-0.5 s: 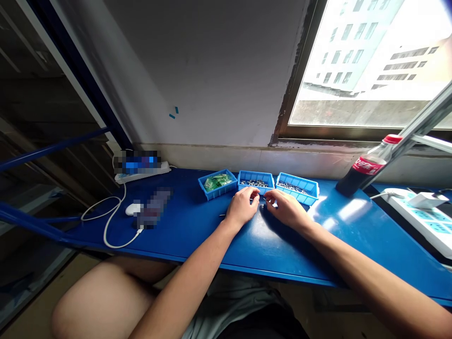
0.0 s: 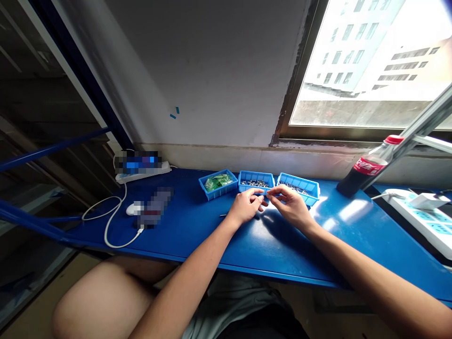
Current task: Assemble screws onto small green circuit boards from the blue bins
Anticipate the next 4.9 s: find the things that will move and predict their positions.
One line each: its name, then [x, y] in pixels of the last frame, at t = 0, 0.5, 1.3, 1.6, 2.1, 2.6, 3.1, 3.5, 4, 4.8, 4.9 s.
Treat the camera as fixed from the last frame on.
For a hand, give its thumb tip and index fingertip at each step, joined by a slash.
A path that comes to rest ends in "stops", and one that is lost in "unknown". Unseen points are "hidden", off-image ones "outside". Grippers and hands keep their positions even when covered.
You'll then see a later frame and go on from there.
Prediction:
small circuit board with screws: [263, 193] [260, 198] [265, 196] [265, 195] [263, 193] [265, 191] [270, 192] [268, 194] [265, 194] [242, 182] [243, 183]
left hand: [264, 198]/[266, 194] [264, 194]/[266, 197] [264, 197]/[263, 197] [266, 197]/[264, 197] [267, 195]/[260, 196] [267, 193]/[268, 191] [268, 197]/[270, 192] [269, 197]/[267, 196] [267, 198]/[263, 198] [241, 185]/[246, 182] [243, 186]/[247, 183]
right hand: [269, 196]/[267, 196] [264, 203]/[263, 202] [266, 198]/[265, 201] [265, 201]/[263, 202] [264, 202]/[261, 203] [267, 198]/[262, 201] [269, 196]/[271, 197] [267, 200]/[268, 201] [264, 202]/[261, 203] [256, 210]/[247, 205] [255, 211]/[244, 207]

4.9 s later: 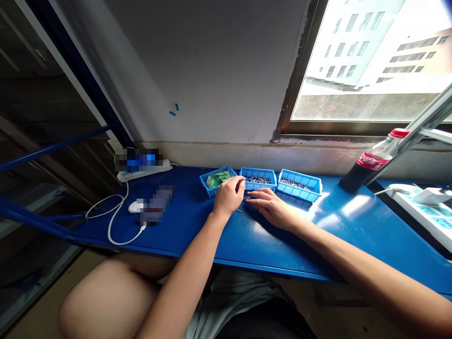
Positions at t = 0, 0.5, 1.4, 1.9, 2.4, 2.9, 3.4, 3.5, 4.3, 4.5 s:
small circuit board with screws: [244, 180] [250, 184] [262, 190] [261, 189] [260, 194] [258, 189] [263, 196] [263, 195] [270, 188] [267, 189]
left hand: [243, 182]/[248, 180] [251, 186]/[254, 185] [260, 194]/[263, 191] [261, 194]/[263, 190] [265, 189]/[266, 196] [261, 189]/[262, 191] [266, 199]/[265, 200] [265, 199]/[265, 199] [269, 193]/[269, 185] [269, 191]/[270, 188]
right hand: [256, 207]/[245, 203] [257, 203]/[252, 204] [265, 194]/[266, 191] [263, 196]/[262, 190] [266, 198]/[264, 194] [269, 194]/[266, 188] [266, 196]/[265, 195] [265, 196]/[265, 195] [275, 186]/[275, 187] [270, 190]/[267, 190]

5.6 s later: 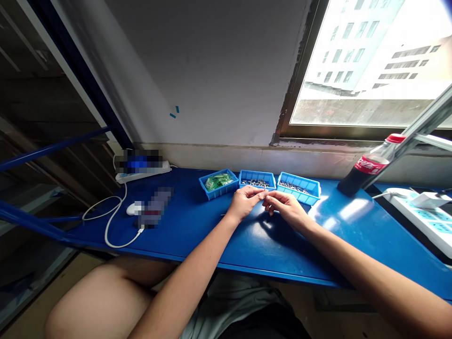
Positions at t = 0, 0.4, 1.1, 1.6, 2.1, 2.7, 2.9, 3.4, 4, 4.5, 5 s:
left hand: [267, 194]/[266, 193] [268, 195]/[263, 194] [267, 192]/[267, 191] [269, 196]/[272, 192] [267, 195]/[270, 187] [254, 203]/[260, 202] [254, 201]/[260, 200] [264, 198]/[267, 195] [265, 195]/[265, 199] [262, 193]/[263, 194] [266, 201]/[270, 200]
right hand: [266, 198]/[262, 199] [264, 201]/[258, 201] [266, 198]/[260, 201] [268, 196]/[265, 197] [269, 195]/[267, 195] [277, 186]/[272, 192] [268, 194]/[266, 199] [265, 201]/[265, 199] [267, 198]/[268, 197] [265, 203]/[262, 200] [268, 197]/[268, 197]

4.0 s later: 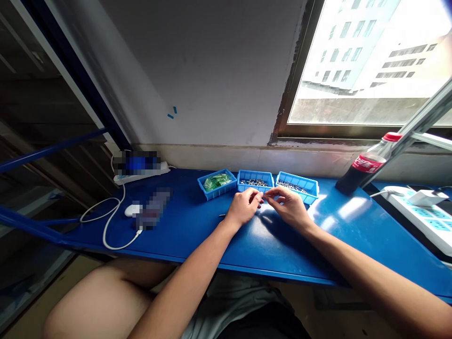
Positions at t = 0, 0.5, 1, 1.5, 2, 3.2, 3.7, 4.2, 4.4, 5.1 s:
small circuit board with screws: [262, 196] [259, 196] [265, 196] [263, 195] [264, 193] [267, 191] [269, 192] [252, 183] [247, 180] [252, 185]
left hand: [263, 195]/[264, 199] [261, 193]/[262, 194] [265, 201]/[269, 200] [263, 195]/[263, 196] [264, 196]/[264, 194] [265, 194]/[269, 192] [268, 198]/[271, 194] [252, 184]/[255, 182] [244, 180]/[249, 180] [251, 185]/[256, 187]
right hand: [266, 198]/[266, 197] [263, 203]/[261, 200] [267, 196]/[266, 197] [265, 197]/[263, 199] [265, 198]/[261, 199] [267, 197]/[264, 200] [268, 198]/[267, 197] [282, 181]/[280, 183] [273, 189]/[271, 192] [262, 204]/[257, 205]

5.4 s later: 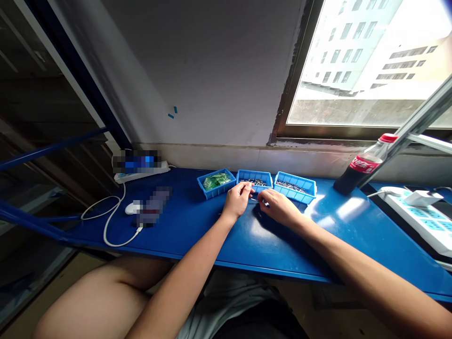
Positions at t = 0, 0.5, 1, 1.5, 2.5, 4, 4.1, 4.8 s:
small circuit board with screws: [251, 186] [258, 194] [257, 197] [260, 193] [261, 192] [258, 193] [258, 193] [264, 192]
left hand: [250, 185]/[255, 187] [260, 193]/[261, 200] [258, 192]/[261, 193] [260, 195]/[263, 187] [263, 196]/[259, 195] [262, 193]/[258, 194] [263, 193]/[257, 194] [265, 196]/[265, 193]
right hand: [263, 203]/[257, 203] [263, 197]/[263, 197] [261, 201]/[260, 198] [264, 195]/[261, 195] [261, 199]/[258, 201] [261, 201]/[259, 202] [261, 201]/[259, 203] [263, 197]/[263, 198]

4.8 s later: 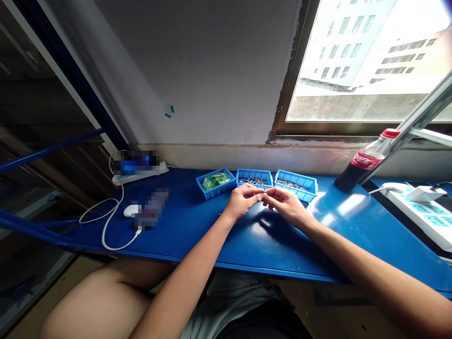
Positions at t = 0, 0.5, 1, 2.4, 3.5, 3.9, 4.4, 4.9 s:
left hand: [265, 196]/[265, 192] [263, 198]/[266, 195] [263, 197]/[267, 194] [247, 203]/[251, 207] [261, 195]/[256, 189] [262, 194]/[263, 202] [262, 193]/[263, 195] [262, 196]/[263, 194]
right hand: [263, 197]/[263, 197] [264, 197]/[263, 197] [265, 196]/[263, 197] [268, 188]/[265, 195] [263, 200]/[261, 191] [263, 196]/[263, 197] [262, 202]/[260, 199] [265, 196]/[263, 193]

